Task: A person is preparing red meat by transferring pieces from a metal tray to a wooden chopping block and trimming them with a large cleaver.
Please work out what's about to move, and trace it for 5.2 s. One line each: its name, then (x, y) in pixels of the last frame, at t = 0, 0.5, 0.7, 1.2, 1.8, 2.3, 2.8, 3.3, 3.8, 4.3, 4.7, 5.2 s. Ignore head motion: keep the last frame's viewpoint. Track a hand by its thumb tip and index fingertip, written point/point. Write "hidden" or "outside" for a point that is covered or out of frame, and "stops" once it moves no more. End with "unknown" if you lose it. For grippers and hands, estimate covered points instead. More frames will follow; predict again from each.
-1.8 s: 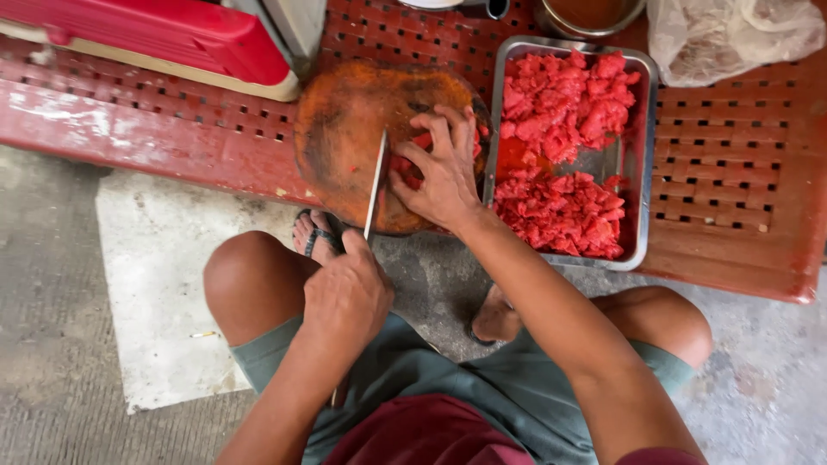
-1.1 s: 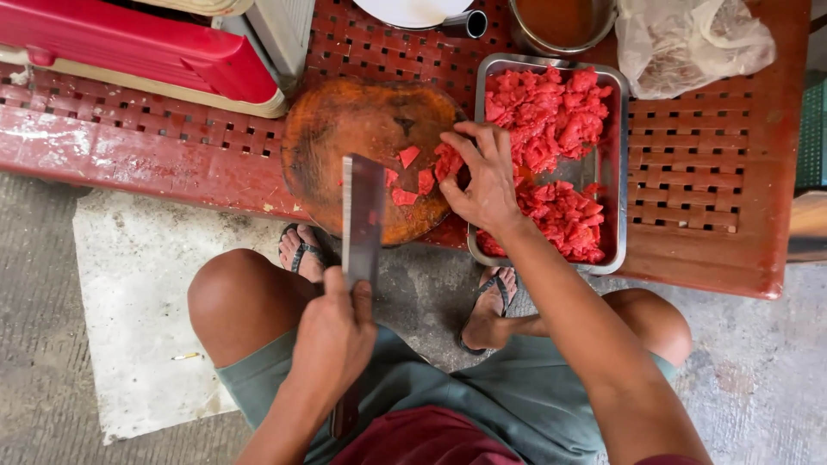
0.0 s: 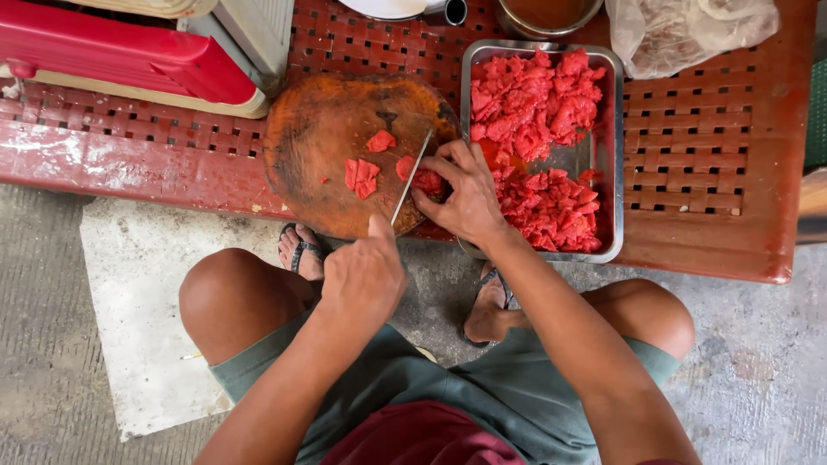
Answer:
large steel cleaver with wooden handle: (408, 183) (411, 199) (418, 189) (387, 203) (413, 199) (315, 206) (346, 203) (414, 198) (449, 218) (356, 168) (329, 162) (325, 160)
red meat chunk cut into small pieces: (421, 177) (424, 180) (427, 173) (424, 180) (403, 163) (389, 168) (372, 172) (432, 167) hidden hidden hidden hidden
left hand: (375, 259)/(375, 245) (380, 279)/(380, 268) (383, 273)/(382, 249) (377, 272)/(365, 276) (396, 269)/(389, 266) (331, 255)/(325, 271) (360, 238)/(365, 253) (442, 241)/(444, 248) (452, 271)/(441, 281) (368, 234)/(356, 247) (349, 219)/(340, 230) (345, 218)/(330, 240)
right hand: (416, 190)/(423, 167) (431, 193)/(431, 170) (432, 187)/(434, 171) (429, 191)/(433, 181) (426, 194)/(431, 191) (432, 173)/(436, 165) (343, 200)/(372, 132) (414, 165)/(426, 139) (504, 195)/(518, 179) (477, 206)/(488, 187) (563, 136)/(565, 101) (575, 119)/(573, 99)

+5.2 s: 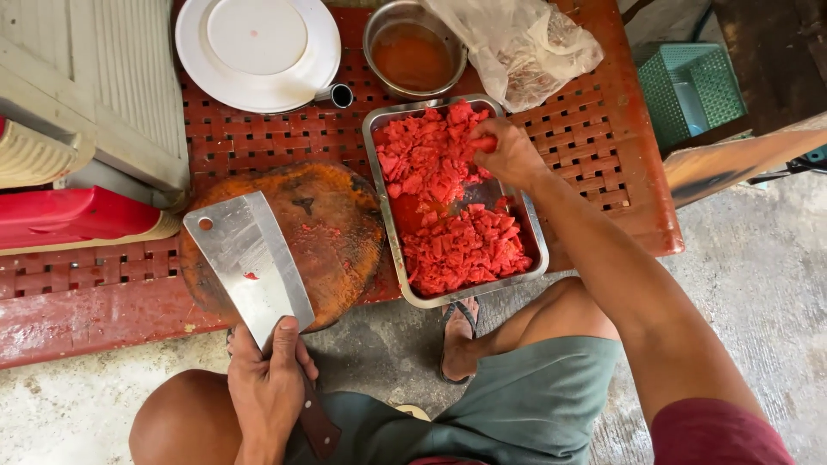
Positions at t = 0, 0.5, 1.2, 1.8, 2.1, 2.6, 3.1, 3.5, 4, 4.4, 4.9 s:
red meat slab: hidden hidden hidden hidden hidden (442, 174) (470, 168) (456, 179) (443, 186) (444, 186) (450, 183)
right hand: (476, 161)/(469, 144) (464, 169)/(459, 169) (420, 237)/(413, 229) (431, 220)/(426, 212) (444, 188)/(448, 170) (448, 181)/(449, 180) (481, 145)/(484, 145) (452, 189)/(458, 166) (441, 204)/(448, 181) (431, 211)/(446, 182) (457, 171)/(454, 171)

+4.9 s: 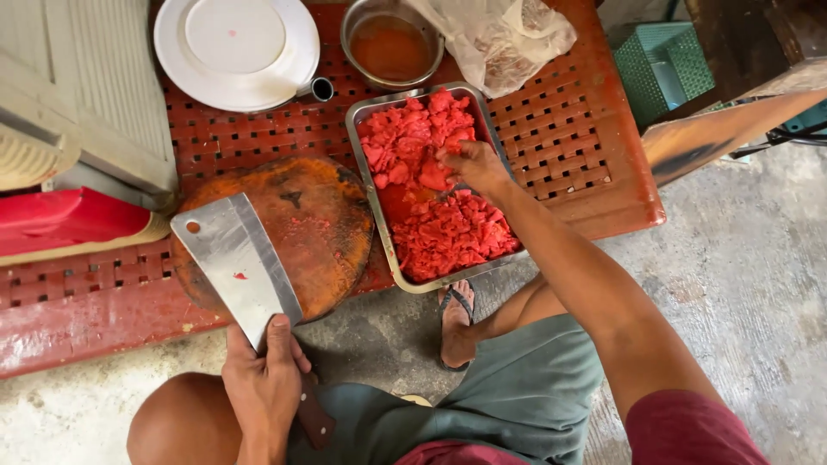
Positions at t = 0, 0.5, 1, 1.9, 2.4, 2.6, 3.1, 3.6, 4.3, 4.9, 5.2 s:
large steel cleaver with wooden handle: (239, 267) hidden hidden (274, 277) (279, 271) (311, 262) (297, 269) (314, 277) (229, 305) (207, 320) (211, 308)
red meat slab: (435, 171) (66, 384) outside (300, 233) (311, 227) (286, 225) stops
small red meat strip: hidden hidden hidden hidden hidden (339, 238) (332, 251) (336, 258) (306, 269) (438, 237) hidden
left hand: (279, 316)/(277, 334) (163, 452)/(161, 453) (162, 250)/(164, 257) (281, 340)/(265, 355) (292, 337)/(275, 350) (317, 325)/(307, 335) (299, 332)/(287, 343) (323, 349)/(316, 362) (258, 365)/(254, 391) (236, 378)/(239, 405) (239, 366)/(220, 351)
right hand: (441, 158)/(438, 159) (90, 394)/(97, 380) outside (301, 275)/(323, 242) (340, 243)/(323, 229) (349, 244)/(337, 237) (333, 255)/(318, 230) (341, 267)/(339, 249) (300, 276)/(302, 258) (436, 239)/(428, 233) (361, 242)/(369, 221)

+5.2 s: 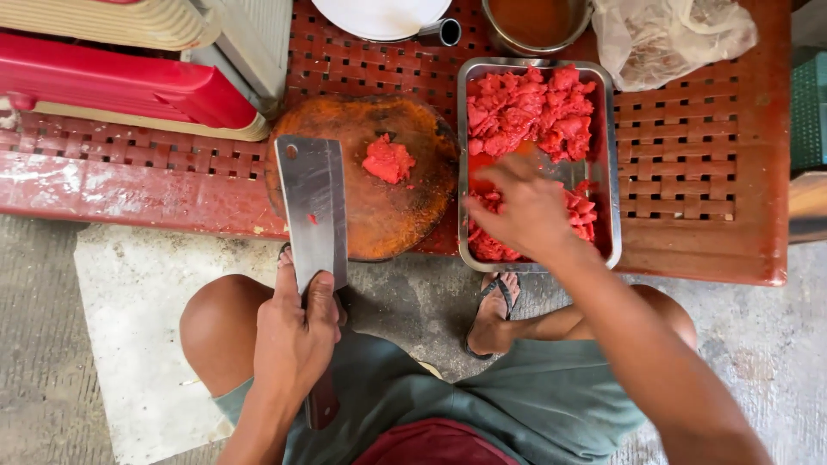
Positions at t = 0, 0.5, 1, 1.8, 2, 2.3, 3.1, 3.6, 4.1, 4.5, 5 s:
large steel cleaver with wooden handle: (313, 213) (302, 227) (373, 206) (398, 174) (403, 162) (379, 217) (397, 199) (406, 210) (411, 206) (421, 200) (407, 224)
red meat slab: (388, 159) (383, 165) (390, 183) (395, 164) (396, 161) (390, 168) stops
red meat slice: hidden hidden hidden hidden hidden (419, 180) (418, 187) (431, 192) (435, 181) (433, 183) (438, 187)
left hand: (326, 275)/(307, 257) (310, 291)/(293, 264) (363, 273)/(349, 283) (373, 235)/(369, 238) (379, 230)/(374, 232) (358, 294)/(352, 288) (366, 272)/(359, 243) (389, 277)/(383, 281) (392, 286)/(386, 279) (400, 269)/(393, 272) (377, 301)/(375, 291)
right hand: (463, 196)/(474, 178) (394, 185)/(381, 166) (406, 209)/(398, 207) (404, 188)/(408, 172) (404, 188)/(410, 174) (413, 188)/(415, 175) (424, 192)/(420, 189) (426, 204)/(425, 195) (436, 198)/(433, 194) (448, 196)/(437, 194) (449, 196)/(444, 186)

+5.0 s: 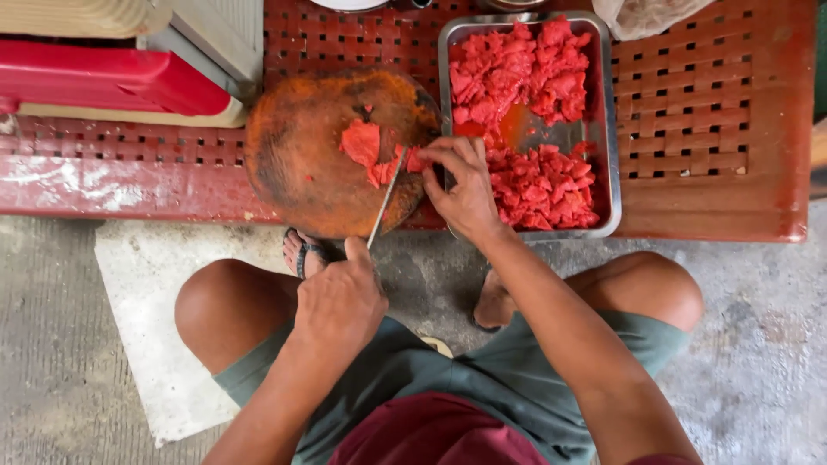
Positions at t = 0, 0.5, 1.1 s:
large steel cleaver with wooden handle: (386, 199) (411, 172) (312, 203)
red meat slice: (415, 159) (409, 156) (394, 168)
left hand: (360, 279)/(358, 268) (391, 242)/(383, 240) (319, 261)/(285, 240)
right hand: (427, 167)/(419, 157) (428, 170)/(430, 157) (371, 202)/(403, 136)

